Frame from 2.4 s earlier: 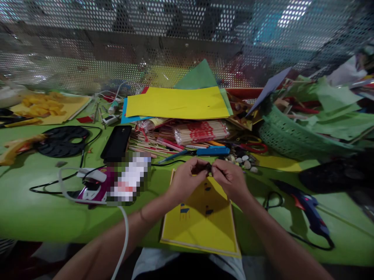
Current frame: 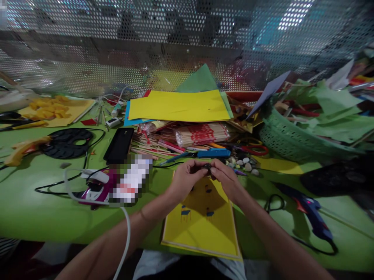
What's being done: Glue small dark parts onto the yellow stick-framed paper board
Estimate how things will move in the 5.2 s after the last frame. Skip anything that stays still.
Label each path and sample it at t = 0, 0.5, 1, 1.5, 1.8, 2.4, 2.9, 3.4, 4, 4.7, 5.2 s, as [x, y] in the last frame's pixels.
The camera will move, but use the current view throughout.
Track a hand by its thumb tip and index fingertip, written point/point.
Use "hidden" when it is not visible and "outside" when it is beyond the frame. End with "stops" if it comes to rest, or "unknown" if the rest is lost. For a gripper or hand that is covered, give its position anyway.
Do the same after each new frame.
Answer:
right hand: [211, 168]/[215, 176] [210, 169]/[215, 177] [210, 168]/[215, 176] [210, 168]/[215, 177] [210, 170]/[217, 178] [209, 169]/[212, 174] [209, 170]/[208, 175] [214, 172]/[213, 177] [216, 169]/[215, 174] [216, 167]/[209, 164] [217, 167]/[212, 167]

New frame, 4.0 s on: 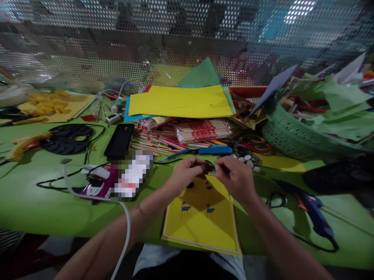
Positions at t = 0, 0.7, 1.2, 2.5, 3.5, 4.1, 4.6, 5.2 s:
left hand: [206, 169]/[209, 167] [206, 163]/[207, 160] [206, 165]/[207, 160] [207, 169]/[206, 166] [211, 167]/[208, 164] [211, 166]/[208, 163] [215, 170]/[210, 167] [210, 166]/[207, 162]
right hand: [217, 166]/[216, 171] [217, 164]/[210, 161] [218, 164]/[213, 163] stops

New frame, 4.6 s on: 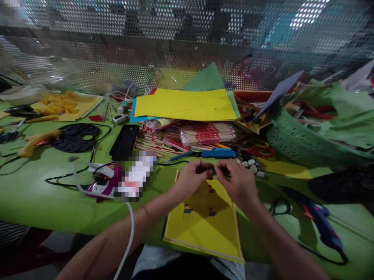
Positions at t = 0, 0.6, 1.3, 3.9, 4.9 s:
blue hot glue gun: [318, 214] [318, 214] [318, 214] outside [277, 194]
left hand: [219, 173]/[213, 170] [213, 169]/[210, 165] [214, 169]/[211, 164] [215, 177]/[216, 164] [218, 182]/[219, 170]
right hand: [218, 169]/[217, 169] [217, 168]/[216, 169] [219, 169]/[218, 172] [366, 245]/[331, 208] [264, 204]/[260, 205]

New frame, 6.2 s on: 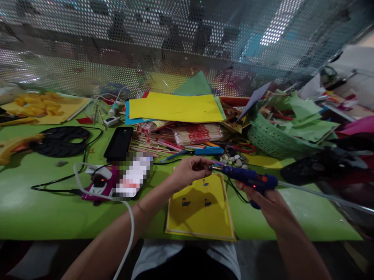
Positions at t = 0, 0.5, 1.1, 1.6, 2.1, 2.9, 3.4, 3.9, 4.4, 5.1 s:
small dark pebble: [210, 167] [209, 167] [209, 167] [210, 167] [211, 167] [211, 167] [211, 167] [212, 168] [211, 166] [208, 175]
blue hot glue gun: [252, 180] [252, 181] [252, 181] [253, 180] [254, 181] [253, 182] [252, 182] [252, 183] [250, 182] [267, 186]
left hand: [214, 174]/[215, 166] [214, 174]/[214, 165] [214, 173]/[214, 164] [213, 174]/[214, 164] [214, 174]/[215, 165] [214, 173]/[215, 164] [214, 174]/[215, 164] [214, 174]/[216, 164] [213, 172]/[214, 163] [207, 178]/[213, 175]
right hand: [243, 185]/[237, 181] [242, 186]/[236, 181] [241, 188]/[235, 184] [242, 187]/[237, 185] [242, 187]/[239, 185] [241, 189]/[237, 187] [241, 188]/[236, 185] [242, 188]/[237, 185] [240, 187]/[235, 185] [260, 190]/[255, 191]

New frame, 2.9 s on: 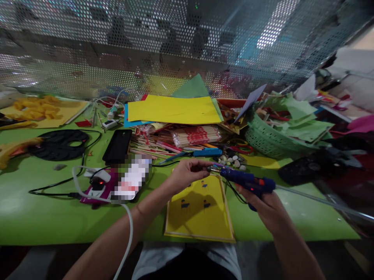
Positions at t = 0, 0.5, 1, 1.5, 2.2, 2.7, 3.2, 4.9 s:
small dark pebble: [209, 168] [209, 169] [210, 169] [209, 167] [206, 176] [206, 183] stops
blue hot glue gun: [251, 183] [250, 183] [251, 183] [249, 183] [267, 184] [274, 185] stops
left hand: [212, 175]/[213, 165] [212, 175]/[213, 166] [212, 176]/[214, 166] [211, 173]/[212, 164] [205, 180]/[211, 176] [203, 183]/[210, 183] [202, 183]/[209, 183] [205, 184]/[206, 186]
right hand: [239, 190]/[235, 188] [239, 189]/[234, 186] [240, 189]/[236, 186] [239, 188]/[234, 186] [258, 190]/[253, 192] [260, 192]/[255, 193] stops

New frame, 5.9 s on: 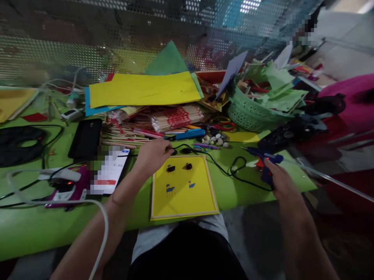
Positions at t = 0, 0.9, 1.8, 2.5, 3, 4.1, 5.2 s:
blue hot glue gun: [265, 160] [249, 162] stops
small dark pebble: hidden hidden [199, 138] [173, 140] [176, 142] [177, 145] [176, 141]
left hand: [172, 150]/[170, 150] [171, 151]/[170, 151] [170, 149]/[169, 147] [173, 142]/[176, 132] [177, 148]/[180, 141] [178, 142]/[174, 149] [176, 141]/[175, 144]
right hand: [263, 159]/[258, 166] [232, 141]/[227, 138] [201, 142]/[197, 140] [174, 140]/[175, 135] [181, 147]/[180, 140] [180, 147]/[179, 142] [183, 142]/[178, 139]

